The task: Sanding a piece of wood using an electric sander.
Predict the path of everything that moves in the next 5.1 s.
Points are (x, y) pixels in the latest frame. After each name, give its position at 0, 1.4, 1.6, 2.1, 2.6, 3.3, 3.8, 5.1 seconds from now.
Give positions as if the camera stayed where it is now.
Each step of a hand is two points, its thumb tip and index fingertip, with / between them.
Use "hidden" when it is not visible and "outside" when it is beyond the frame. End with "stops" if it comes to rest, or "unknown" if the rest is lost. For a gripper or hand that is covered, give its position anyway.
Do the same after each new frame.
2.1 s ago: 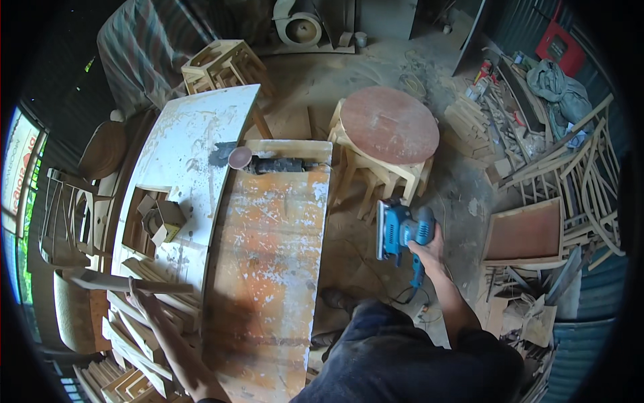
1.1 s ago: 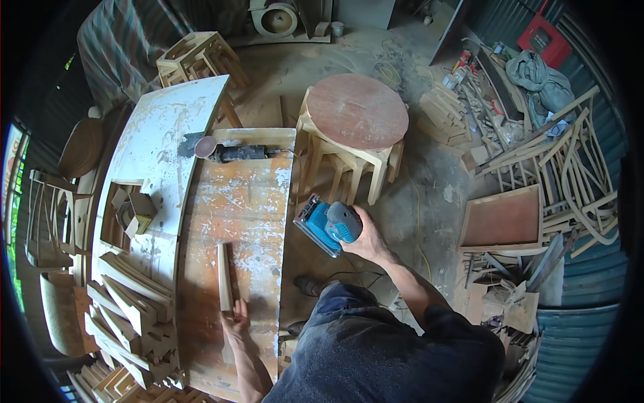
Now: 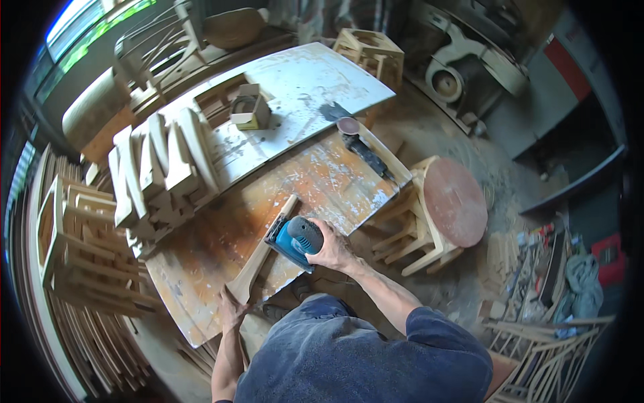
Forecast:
blue electric sander: (295, 240) (258, 262) (250, 281) (262, 253) (259, 255) (296, 198) (272, 237) (286, 220)
tapered wooden furniture leg: (261, 254) (275, 248) stops
left hand: (253, 303)/(223, 284) (275, 298)/(243, 287) (275, 298)/(243, 290) (278, 300)/(246, 290) (277, 299)/(244, 290) (274, 301)/(245, 286) (270, 302)/(243, 290) (266, 301)/(243, 286)
right hand: (307, 255)/(310, 219) (272, 263)/(249, 235) (265, 283)/(240, 256) (275, 257)/(252, 226) (274, 262)/(253, 228) (300, 197)/(297, 167) (286, 242)/(270, 210) (298, 223)/(288, 191)

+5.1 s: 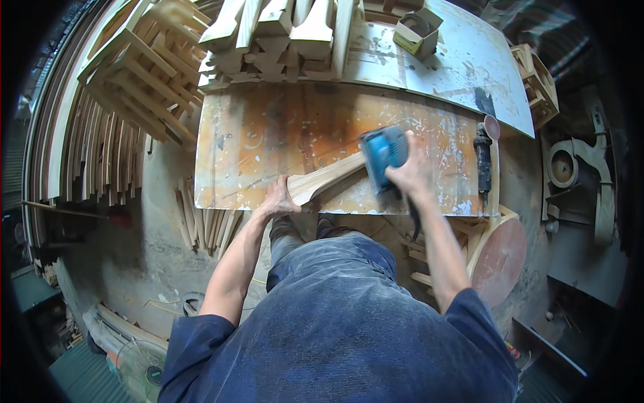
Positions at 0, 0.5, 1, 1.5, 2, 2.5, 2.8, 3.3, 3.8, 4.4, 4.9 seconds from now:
blue electric sander: (384, 155) (396, 148) (330, 178) (338, 170) (327, 176) (329, 174) (376, 153) (343, 161) (394, 134) (339, 170) (391, 139)
right hand: (392, 167)/(408, 132) (404, 156)/(421, 124) (344, 197)/(353, 154) (344, 190)/(358, 146) (343, 194)/(345, 148) (341, 196)/(353, 153) (381, 166)/(402, 130) (351, 181)/(367, 139) (403, 142)/(419, 110) (353, 189)/(357, 143) (402, 145)/(415, 115)

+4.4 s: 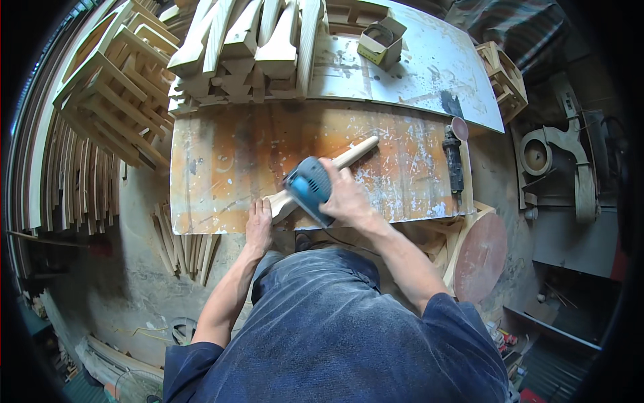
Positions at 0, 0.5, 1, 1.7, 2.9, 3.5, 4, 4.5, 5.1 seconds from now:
blue electric sander: (310, 187) (359, 151) (388, 144) (386, 141) (285, 187) (290, 192) (284, 186) (281, 190) (281, 192)
right hand: (325, 204)/(325, 159) (370, 157)/(381, 125) (393, 147)/(410, 121) (391, 143)/(411, 120) (295, 204)/(302, 159) (300, 208)/(309, 163) (294, 201)/(301, 155) (295, 206)/(298, 163) (293, 207)/(299, 162)

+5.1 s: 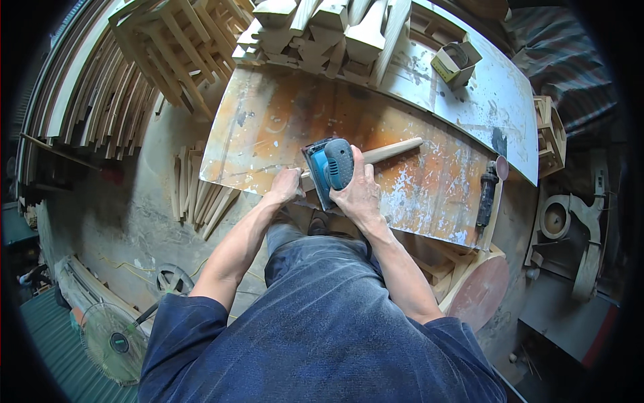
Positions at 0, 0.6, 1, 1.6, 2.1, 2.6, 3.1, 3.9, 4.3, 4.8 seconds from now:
blue electric sander: (328, 169) (382, 152) (378, 151) (371, 158) (337, 168) (358, 163) (393, 153) (425, 140) (419, 135) (346, 168)
right hand: (335, 188)/(355, 146) (386, 166)/(412, 134) (385, 167)/(409, 134) (376, 176)/(402, 142) (349, 188)/(367, 145) (368, 182)/(387, 142) (397, 167)/(421, 134) (430, 139)/(449, 122) (426, 137)/(445, 114) (363, 187)/(368, 142)

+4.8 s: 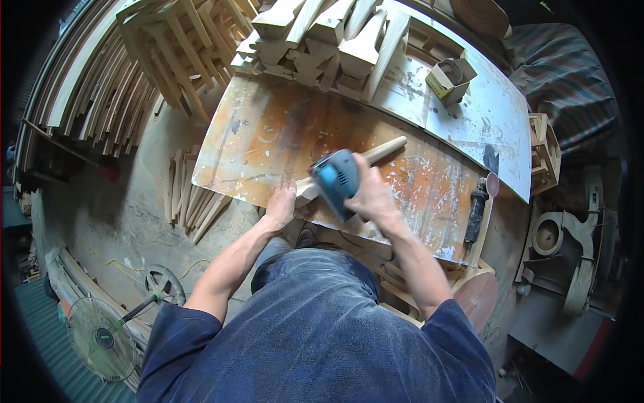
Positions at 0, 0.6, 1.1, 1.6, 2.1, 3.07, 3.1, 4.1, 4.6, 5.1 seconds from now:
blue electric sander: (335, 180) (348, 177) (334, 189) (381, 170) (346, 184) (386, 174) (392, 167) (390, 157) (389, 144) (388, 141)
tapered wooden furniture leg: (349, 168) (350, 169) (354, 172) (365, 173) (355, 165) (336, 187) (337, 189) (332, 190) (334, 190) (327, 185)
left hand: (293, 211)/(293, 184) (291, 202)/(294, 182) (295, 204)/(298, 186) (311, 200)/(309, 185) (306, 201)/(305, 185) (291, 237)/(295, 221) (293, 240)/(298, 224) (298, 238)/(288, 216) (298, 239)/(288, 214) (293, 232)/(286, 220)
right hand: (351, 201)/(358, 156) (362, 194)/(373, 151) (343, 206)/(359, 165) (386, 177)/(397, 142) (353, 191)/(360, 155) (390, 184)/(408, 151) (398, 174)/(417, 144) (398, 158)/(418, 130) (400, 146)/(411, 118) (396, 144)/(411, 116)

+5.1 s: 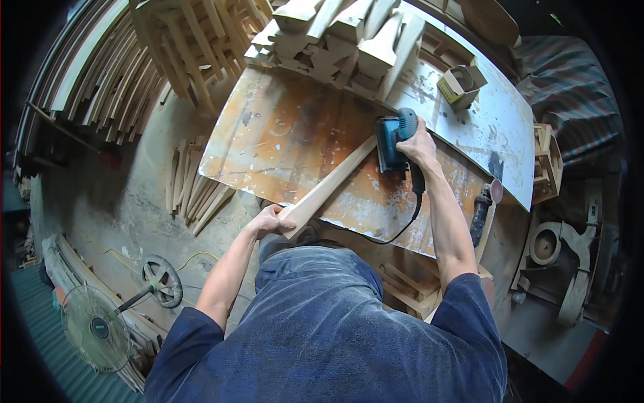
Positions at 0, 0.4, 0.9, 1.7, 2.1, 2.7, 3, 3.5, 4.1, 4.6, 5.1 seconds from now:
blue electric sander: (394, 140) (307, 198) (367, 150) (297, 190) (332, 164) (309, 199) (364, 157) (395, 138) (304, 203) (392, 147) (339, 185)
left hand: (296, 228)/(289, 216) (296, 235)/(286, 211) (299, 230)/(287, 211) (300, 228)/(288, 214) (297, 240)/(277, 213) (292, 236)/(276, 208) (291, 236)/(276, 206) (293, 233)/(276, 205) (294, 232)/(277, 205) (292, 233)/(278, 206) (286, 234)/(272, 207)
right hand: (402, 143)/(417, 117) (324, 218)/(318, 176) (378, 156)/(387, 122) (310, 197)/(301, 161) (345, 177)/(343, 137) (328, 218)/(321, 180) (377, 172)/(388, 135) (404, 140)/(422, 113) (320, 221)/(314, 182) (399, 154)/(418, 126) (352, 204)/(363, 166)

